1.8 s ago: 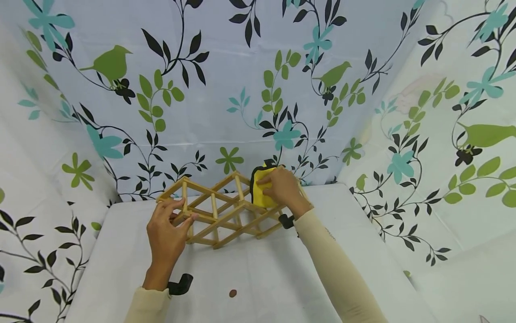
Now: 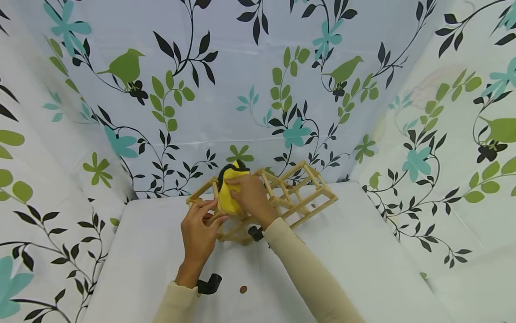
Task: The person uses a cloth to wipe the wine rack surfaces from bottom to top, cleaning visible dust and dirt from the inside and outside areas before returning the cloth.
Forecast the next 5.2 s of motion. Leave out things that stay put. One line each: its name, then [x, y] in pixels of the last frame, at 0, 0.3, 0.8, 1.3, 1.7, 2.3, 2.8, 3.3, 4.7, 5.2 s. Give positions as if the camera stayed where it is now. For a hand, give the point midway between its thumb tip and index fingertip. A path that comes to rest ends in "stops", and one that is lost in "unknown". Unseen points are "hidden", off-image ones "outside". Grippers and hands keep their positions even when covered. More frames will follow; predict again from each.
yellow cloth with black trim: [231, 188] [227, 179] [237, 191] [239, 189] [243, 177] [247, 174] [259, 157] hidden [246, 204] [250, 216]
right hand: [224, 184] [220, 180] [231, 186] [236, 188] [241, 179] [244, 174] [253, 156] unknown

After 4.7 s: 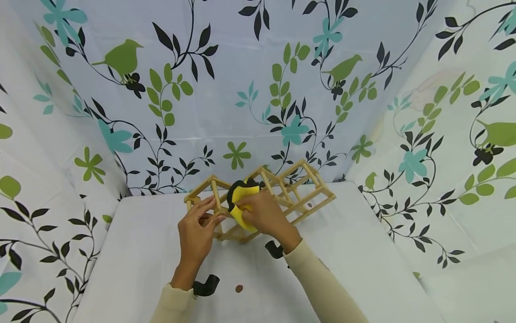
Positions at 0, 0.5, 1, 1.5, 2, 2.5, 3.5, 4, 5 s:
yellow cloth with black trim: [244, 202] [247, 214] [244, 216] [257, 217] [258, 200] [204, 169] [197, 197] [189, 193] [189, 196]
left hand: [216, 207] [216, 207] [215, 207] [217, 207] [210, 214] [195, 229] [196, 230] [195, 231] [196, 234]
right hand: [234, 205] [239, 214] [237, 216] [256, 210] [249, 200] [197, 174] [192, 191] [189, 194] [189, 203]

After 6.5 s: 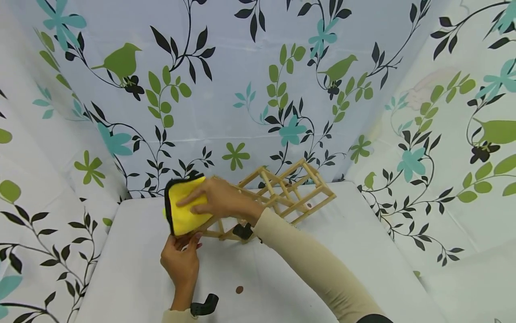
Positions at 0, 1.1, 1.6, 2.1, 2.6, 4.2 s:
yellow cloth with black trim: [187, 205] [221, 183] [261, 172] [325, 175] [324, 183] [284, 202]
wooden lattice wine rack: [259, 203] [259, 203] [254, 205] [249, 206] [242, 207] [238, 207]
left hand: [192, 229] [189, 227] [182, 226] [173, 225] [165, 220] [194, 200]
right hand: [185, 204] [216, 189] [258, 174] [318, 173] [317, 182] [275, 196]

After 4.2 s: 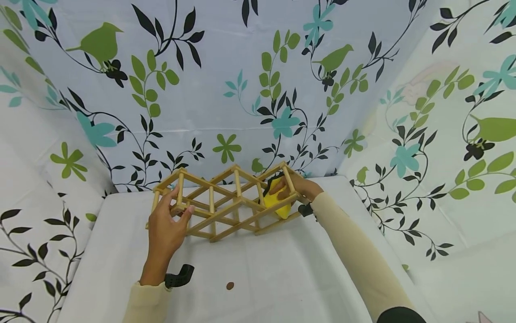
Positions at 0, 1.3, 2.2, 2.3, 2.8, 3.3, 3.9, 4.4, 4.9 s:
yellow cloth with black trim: [277, 197] [311, 164] [233, 199] [228, 198] [224, 204] [232, 204] [264, 163] [212, 172] [218, 192]
wooden lattice wine rack: [228, 204] [233, 204] [233, 204] [233, 203] [235, 205] [238, 205] stops
left hand: [182, 196] [184, 197] [183, 197] [183, 197] [186, 198] [189, 199] [188, 203] [176, 217] [176, 218]
right hand: [267, 192] [300, 163] [228, 196] [220, 196] [221, 200] [230, 200] [257, 161] [208, 178] [218, 193]

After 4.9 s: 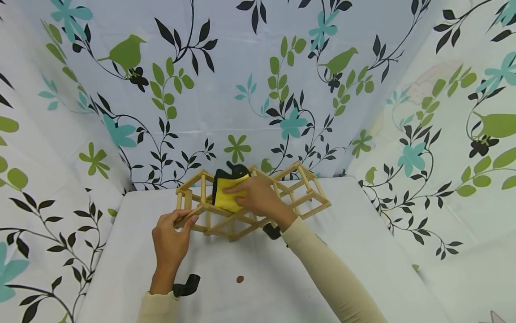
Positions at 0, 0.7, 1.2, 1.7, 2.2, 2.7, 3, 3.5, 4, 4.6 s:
yellow cloth with black trim: [230, 188] [319, 183] [313, 203] [325, 180] [320, 195] [308, 216] [288, 227] [288, 173] [273, 180] [302, 167]
wooden lattice wine rack: [251, 202] [253, 201] [257, 206] [258, 205] [262, 207] [262, 212] [258, 213] [258, 212] [243, 213] [240, 212]
left hand: [191, 213] [199, 198] [197, 181] [238, 200] [242, 196] [236, 188] [233, 181] [230, 223] [206, 217] [196, 208]
right hand: [230, 189] [313, 182] [309, 203] [320, 178] [316, 194] [306, 217] [290, 226] [285, 176] [269, 181] [296, 168]

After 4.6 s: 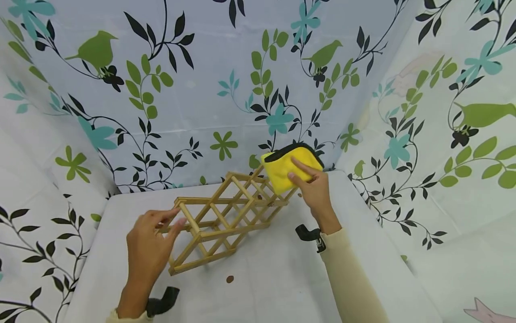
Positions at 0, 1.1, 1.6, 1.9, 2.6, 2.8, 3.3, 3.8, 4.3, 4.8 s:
yellow cloth with black trim: [290, 166] [301, 193] [307, 200] [311, 204] [275, 212] [265, 216] [255, 210] [248, 207] [238, 206] [226, 212]
wooden lattice wine rack: [228, 215] [228, 199] stops
left hand: [181, 214] [174, 194] stops
right hand: [284, 167] [301, 193] [302, 202] [305, 205] [271, 209] [261, 215] [250, 210] [246, 211] [232, 212] [223, 213]

